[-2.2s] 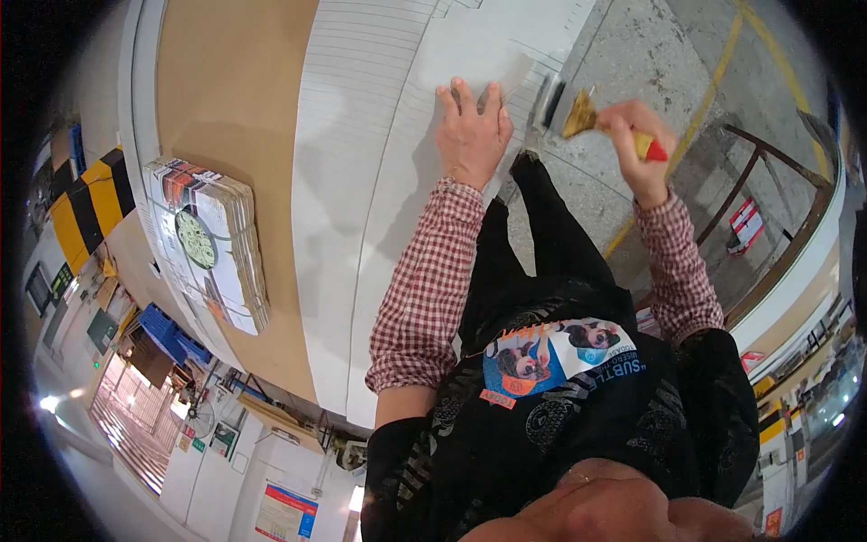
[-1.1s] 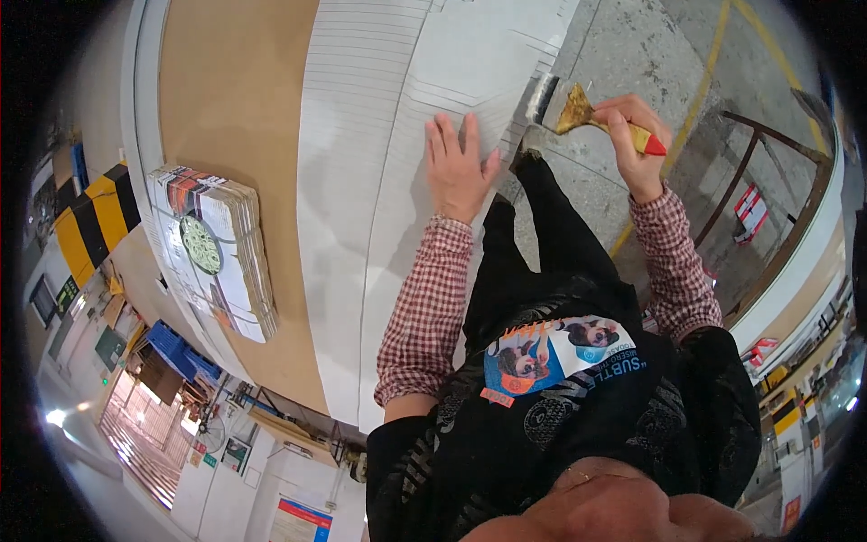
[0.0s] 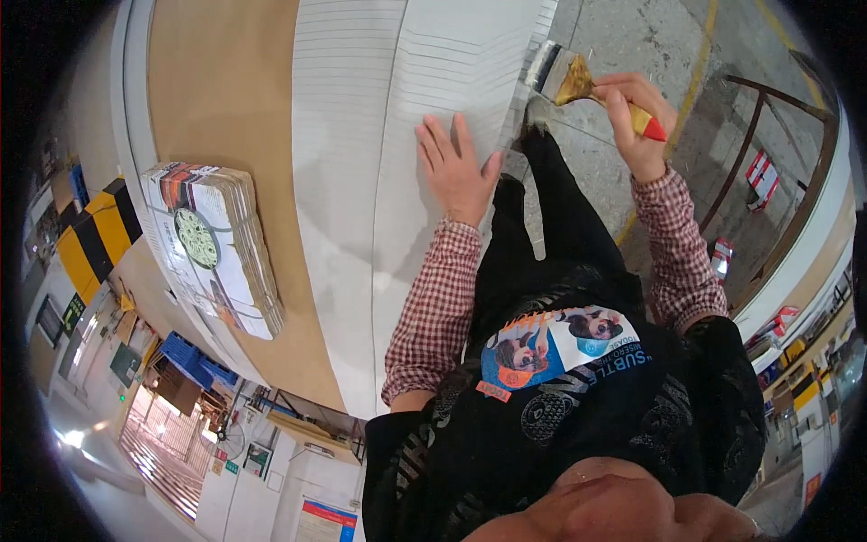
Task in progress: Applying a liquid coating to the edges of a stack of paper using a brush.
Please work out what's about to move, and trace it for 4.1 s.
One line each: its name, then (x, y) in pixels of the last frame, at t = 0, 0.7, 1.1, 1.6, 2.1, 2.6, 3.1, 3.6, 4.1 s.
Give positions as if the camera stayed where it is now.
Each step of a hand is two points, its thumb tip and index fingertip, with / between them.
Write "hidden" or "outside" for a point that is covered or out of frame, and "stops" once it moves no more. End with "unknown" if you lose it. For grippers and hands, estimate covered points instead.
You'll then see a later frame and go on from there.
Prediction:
paintbrush with yellow, red-tipped handle: (589, 88) (546, 180) (569, 137) (564, 165) (591, 126) (550, 190) (541, 220) (537, 217) (539, 233)
left hand: (494, 152)/(457, 116) (485, 146)/(459, 113) (478, 188)/(444, 157) (465, 179)/(454, 151) (485, 195)/(446, 167) (466, 197)/(448, 168) (463, 191)/(455, 164) (470, 186)/(455, 158) (467, 229)/(435, 203)
right hand: (610, 94)/(604, 97) (562, 180)/(561, 181) (585, 142)/(583, 144) (579, 173)/(576, 174) (622, 121)/(607, 123) (573, 178)/(565, 183) (559, 218)/(553, 220) (551, 226)/(548, 226) (556, 238)/(550, 236)

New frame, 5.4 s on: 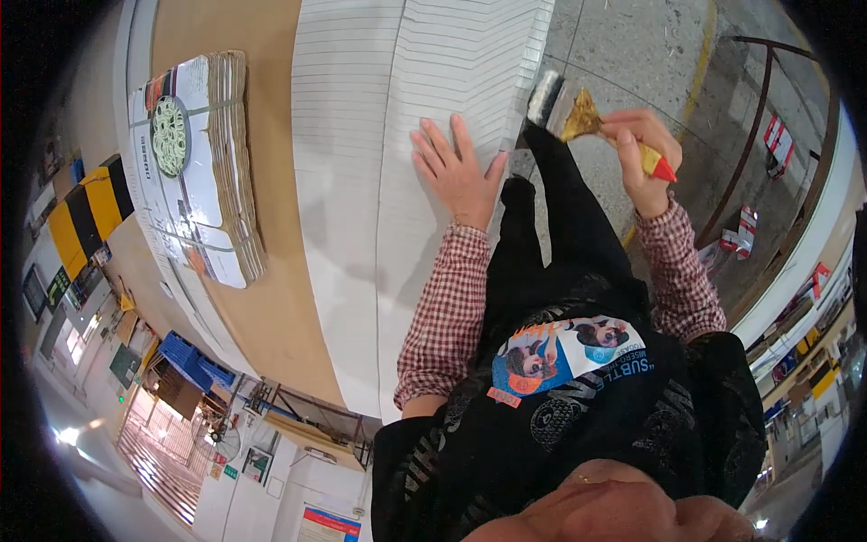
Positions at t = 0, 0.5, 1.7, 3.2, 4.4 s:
paintbrush with yellow, red-tipped handle: (596, 123) (580, 134) (547, 209) (528, 255) (576, 251)
left hand: (498, 146)/(455, 113) (479, 141)/(461, 112) (479, 187)/(453, 158) (456, 234)/(444, 208) (468, 233)/(434, 212)
right hand: (619, 126)/(610, 127) (600, 141)/(595, 144) (564, 213)/(559, 215) (543, 257)/(542, 256) (590, 271)/(593, 256)

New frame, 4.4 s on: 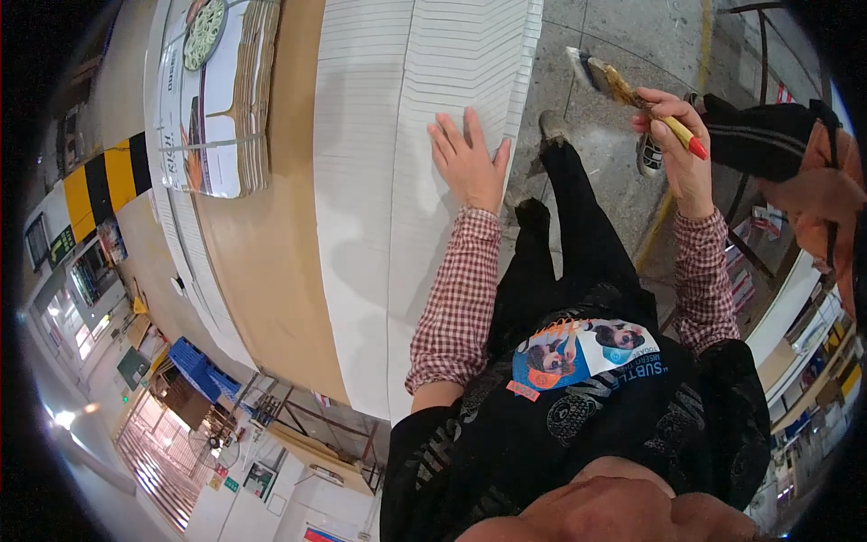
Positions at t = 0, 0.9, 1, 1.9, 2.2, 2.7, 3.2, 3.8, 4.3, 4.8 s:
paintbrush with yellow, red-tipped handle: (634, 99) (585, 100) (581, 122) (566, 146) (567, 141) (556, 154) (541, 189) (550, 165) (547, 223) (542, 228)
left hand: (505, 140)/(468, 109) (490, 133)/(481, 106) (490, 134)/(482, 107) (486, 167)/(466, 140) (486, 161)/(469, 135) (482, 195)/(458, 167) (480, 193)/(457, 168) (466, 213)/(447, 189) (471, 208)/(457, 186) (475, 228)/(441, 206)
right hand: (655, 121)/(654, 103) (601, 101)/(594, 103) (598, 119)/(594, 120) (580, 145)/(577, 145) (582, 144)/(581, 144) (568, 157)/(567, 156) (554, 193)/(553, 191) (562, 164)/(562, 165) (557, 224)/(557, 223) (553, 229)/(551, 228)

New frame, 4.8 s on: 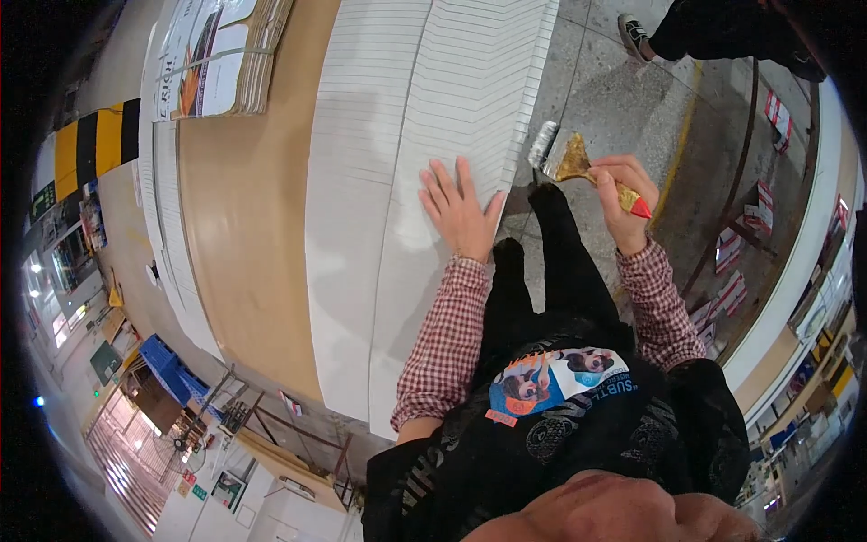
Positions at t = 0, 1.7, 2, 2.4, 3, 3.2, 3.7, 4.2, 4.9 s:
paintbrush with yellow, red-tipped handle: (587, 168) (561, 225) (595, 198) (668, 107) outside outside hidden hidden hidden
left hand: (497, 186)/(462, 156) (483, 201)/(465, 176) (488, 206)/(458, 176) (456, 199)/(436, 183) (387, 166)/(370, 165) (406, 79)/(397, 76) (415, 50)/(407, 50) (466, 33)/(454, 33) (477, 46)/(452, 55)
right hand: (599, 169)/(596, 169) (578, 227)/(576, 228) (619, 199)/(608, 196) (682, 116)/(681, 105) outside outside unknown

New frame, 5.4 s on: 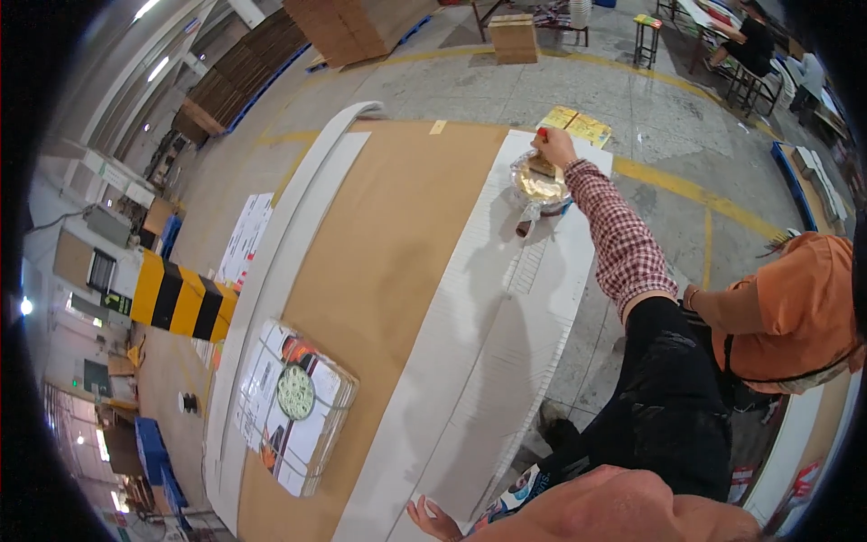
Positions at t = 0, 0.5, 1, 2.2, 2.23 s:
paintbrush with yellow, red-tipped handle: (542, 153) (532, 148) (525, 145) outside outside
left hand: (427, 508)/(418, 503) (431, 513)/(425, 508) (428, 513)/(416, 509) outside outside
right hand: (520, 134)/(529, 131) (527, 141)/(534, 136) (511, 144)/(519, 141) outside outside

